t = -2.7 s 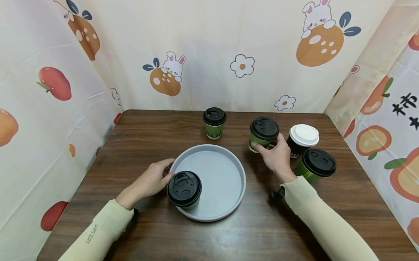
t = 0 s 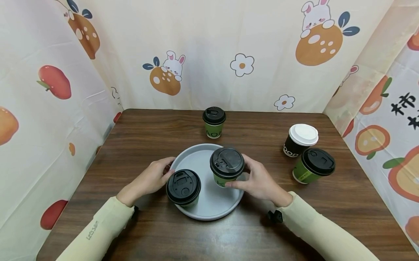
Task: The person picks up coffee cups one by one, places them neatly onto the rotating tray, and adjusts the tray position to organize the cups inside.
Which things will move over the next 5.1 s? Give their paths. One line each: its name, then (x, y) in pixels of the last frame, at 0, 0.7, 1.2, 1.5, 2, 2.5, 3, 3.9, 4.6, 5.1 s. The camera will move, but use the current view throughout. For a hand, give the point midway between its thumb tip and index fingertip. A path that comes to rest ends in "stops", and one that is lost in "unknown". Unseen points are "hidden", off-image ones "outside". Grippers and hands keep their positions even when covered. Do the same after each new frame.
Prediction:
green coffee cup with black tabbed lid: (227, 167) (220, 178) (219, 184) (219, 186) (219, 188) (219, 191) stops
right hand: (227, 173) (222, 185) (220, 191) (220, 193) (219, 194) (219, 196) (218, 197) (219, 198) (224, 190) (234, 179)

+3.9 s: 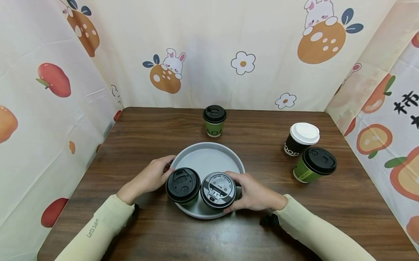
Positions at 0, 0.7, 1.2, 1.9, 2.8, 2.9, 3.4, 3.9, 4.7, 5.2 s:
right hand: (220, 197) (225, 189) (235, 178) (239, 158) (236, 153) (235, 153) (232, 153) stops

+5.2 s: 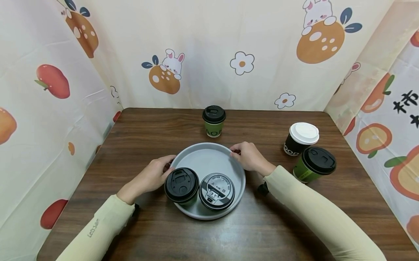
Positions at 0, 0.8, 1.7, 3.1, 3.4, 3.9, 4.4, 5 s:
green coffee cup with black lid: (182, 187) (181, 186) (179, 182) (176, 176) (176, 174) (176, 171) (176, 167) (177, 163)
green coffee cup with black tabbed lid: (217, 192) (214, 193) (210, 194) (202, 194) (200, 194) (197, 193) (193, 192) (189, 190)
left hand: (176, 164) (176, 161) (171, 160) (165, 159) stops
right hand: (230, 154) (231, 156) (235, 159) (240, 167) (241, 169) (243, 173) (244, 178) (244, 183)

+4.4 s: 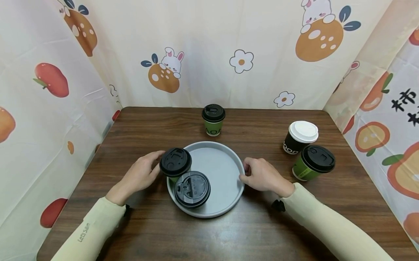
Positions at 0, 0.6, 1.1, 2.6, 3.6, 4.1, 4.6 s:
left hand: (163, 158) (164, 159) (164, 161) (168, 176) stops
right hand: (244, 176) (244, 181) (243, 184) (249, 151) (243, 136) (236, 128) (231, 124)

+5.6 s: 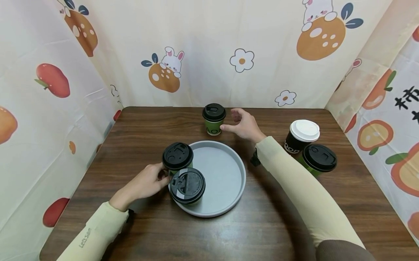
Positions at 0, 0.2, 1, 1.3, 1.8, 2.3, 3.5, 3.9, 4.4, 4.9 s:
small green coffee cup with glossy black lid: (213, 119) (213, 119) (213, 119) (213, 119) (214, 119) (214, 119) (220, 113) (219, 116) (217, 125) (218, 135)
right hand: (226, 118) (225, 118) (221, 120) (219, 119) (217, 118) (216, 118) (223, 114) (222, 118) (221, 125) (222, 135)

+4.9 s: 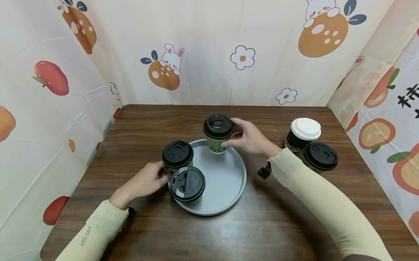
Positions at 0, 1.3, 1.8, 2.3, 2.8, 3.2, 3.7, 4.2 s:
small green coffee cup with glossy black lid: (218, 133) (218, 156) (218, 163) (220, 170) (221, 175) (222, 177) (222, 180) (223, 184)
right hand: (223, 134) (223, 157) (224, 164) (225, 170) (226, 176) (226, 178) (226, 182) (226, 185)

